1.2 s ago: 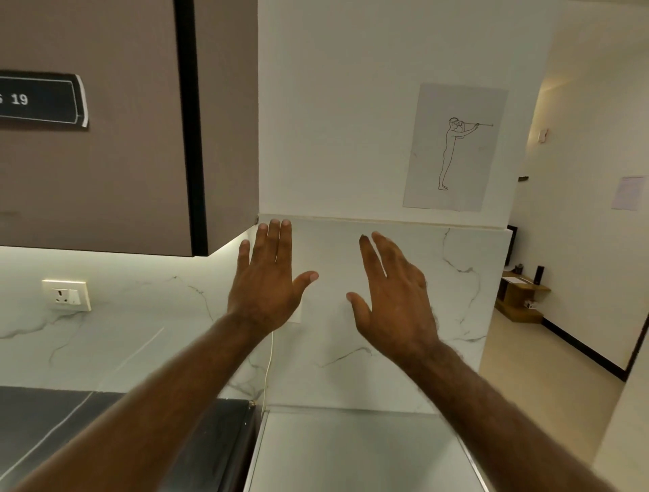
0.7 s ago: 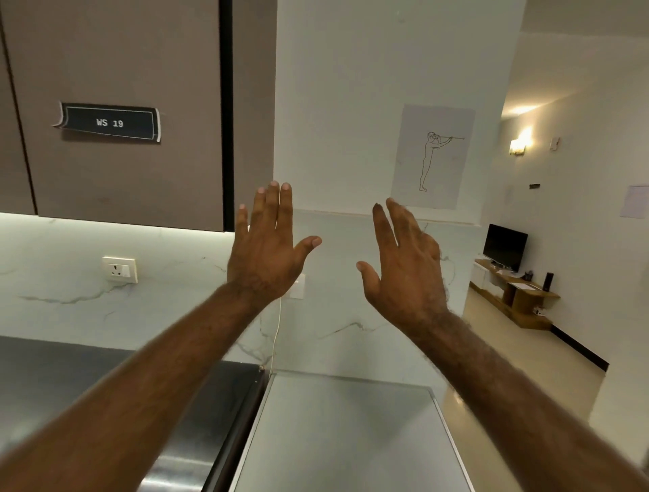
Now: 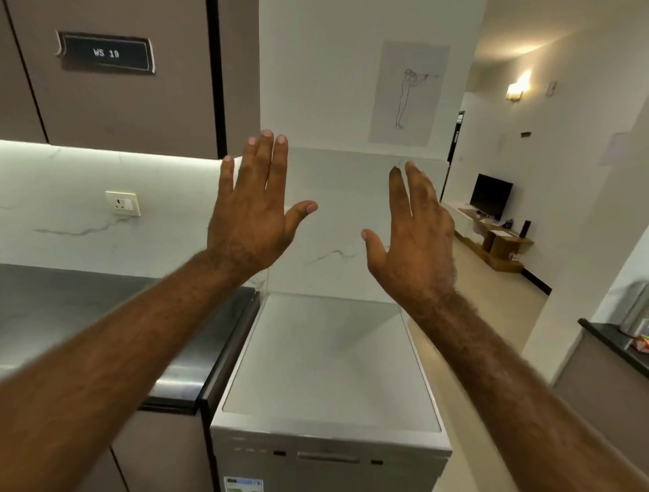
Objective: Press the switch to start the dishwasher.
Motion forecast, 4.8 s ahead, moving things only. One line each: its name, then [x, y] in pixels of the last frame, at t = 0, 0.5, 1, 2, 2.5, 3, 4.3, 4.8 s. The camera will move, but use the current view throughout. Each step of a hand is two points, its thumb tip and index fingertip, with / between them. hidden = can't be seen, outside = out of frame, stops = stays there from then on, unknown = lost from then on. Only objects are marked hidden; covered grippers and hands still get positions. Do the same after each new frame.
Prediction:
left hand: [310, 199]/[274, 142] [286, 354]/[257, 302] [284, 458]/[263, 418] [253, 461]/[247, 427] [240, 491]/[224, 464] [242, 483]/[236, 462] outside/[258, 470] outside/[278, 470]
right hand: [366, 228]/[401, 170] [331, 373]/[357, 329] [315, 449]/[339, 414] [307, 455]/[324, 422] stops

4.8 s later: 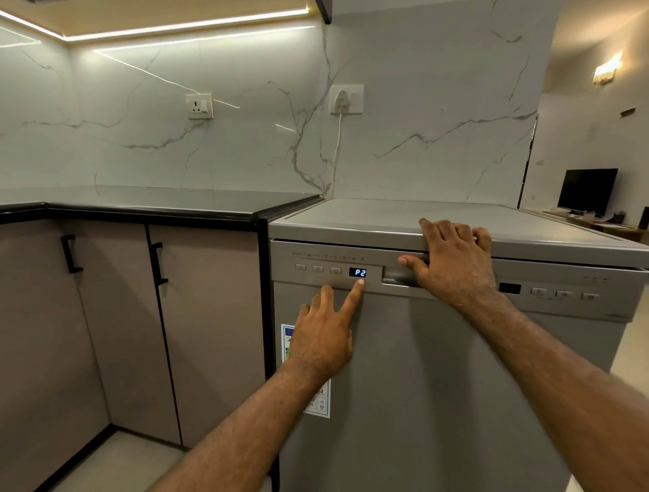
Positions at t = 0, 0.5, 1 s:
left hand: [351, 327]/[359, 275] [355, 328]/[360, 275] [352, 301]/[352, 245]

